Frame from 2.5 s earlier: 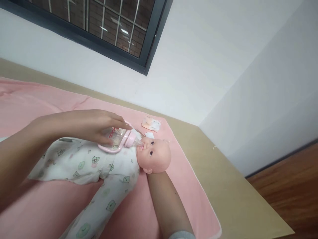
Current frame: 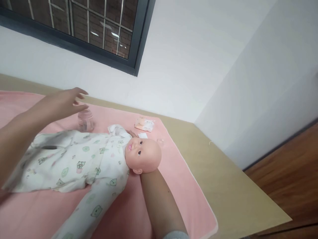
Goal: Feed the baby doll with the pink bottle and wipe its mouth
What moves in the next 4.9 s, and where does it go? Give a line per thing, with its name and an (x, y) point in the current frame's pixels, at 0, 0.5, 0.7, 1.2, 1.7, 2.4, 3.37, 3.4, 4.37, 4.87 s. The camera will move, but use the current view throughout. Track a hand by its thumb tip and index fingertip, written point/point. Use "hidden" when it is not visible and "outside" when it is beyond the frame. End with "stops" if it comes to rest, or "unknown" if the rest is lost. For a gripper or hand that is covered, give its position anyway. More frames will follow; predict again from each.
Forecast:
folded white tissue: (143, 135) (143, 135) (143, 135) (143, 135) (143, 135) (142, 136) (117, 131) (118, 132) (128, 152) (127, 152)
left hand: (91, 107)/(86, 97) (153, 139)/(146, 145) (154, 143)/(148, 146) (155, 146)/(151, 153) (154, 136)/(151, 135) (123, 129)/(126, 127) (124, 130)/(128, 120) (124, 131)/(128, 123) (134, 151)/(133, 152) (133, 151)/(132, 152)

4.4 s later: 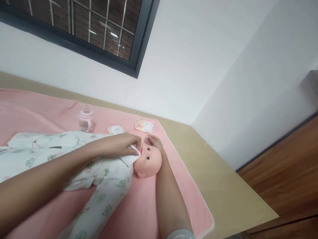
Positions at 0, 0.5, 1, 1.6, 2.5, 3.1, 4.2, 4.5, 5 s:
folded white tissue: (132, 154) (132, 153) (133, 150) (135, 145) (138, 150) (138, 149) (134, 147) (135, 146) (137, 150)
left hand: (138, 153)/(136, 153) (136, 152)/(135, 153) (135, 149)/(136, 151) (134, 146)/(138, 149) (139, 149)/(144, 152) (139, 146)/(143, 150) (135, 146)/(137, 148) (137, 145)/(138, 146) (141, 149)/(143, 151)

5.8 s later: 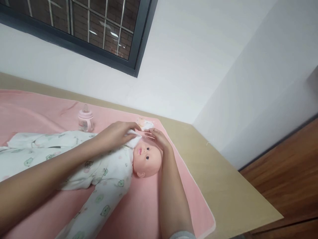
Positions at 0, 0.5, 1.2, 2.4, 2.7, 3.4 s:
pink baby bottle: (86, 119) (86, 119) (86, 119) (87, 118) (95, 120) (127, 124)
folded white tissue: (134, 138) (130, 130) (141, 138) (141, 138) (141, 138) hidden
clear bottle cap: hidden hidden hidden (160, 139) (164, 128) (138, 113)
left hand: (136, 135)/(140, 132) (132, 126)/(133, 122) (90, 102)/(84, 99) (89, 119)/(88, 112) unknown
right hand: (149, 131)/(147, 132) (141, 131)/(137, 134) (145, 139)/(145, 140) (159, 142)/(161, 135) (160, 127)/(164, 125) (126, 119)/(136, 98)

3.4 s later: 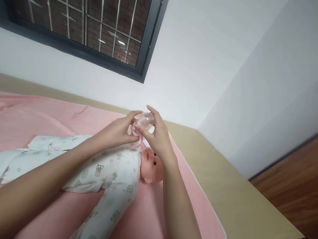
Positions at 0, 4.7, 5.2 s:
pink baby bottle: (138, 130) (166, 141) (166, 141)
clear bottle cap: (148, 119) (172, 134) (172, 135)
right hand: (136, 125)/(146, 106) (167, 138)/(176, 133) (167, 138)/(174, 135)

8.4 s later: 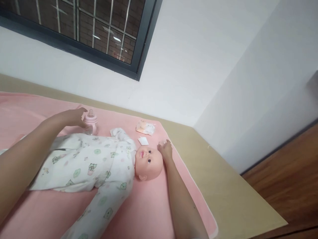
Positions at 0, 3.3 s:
baby doll in white pajamas: (94, 163) (87, 164)
left hand: (91, 129)/(86, 111) (95, 128)/(94, 121)
right hand: (160, 146)/(167, 140) (122, 151)/(128, 145)

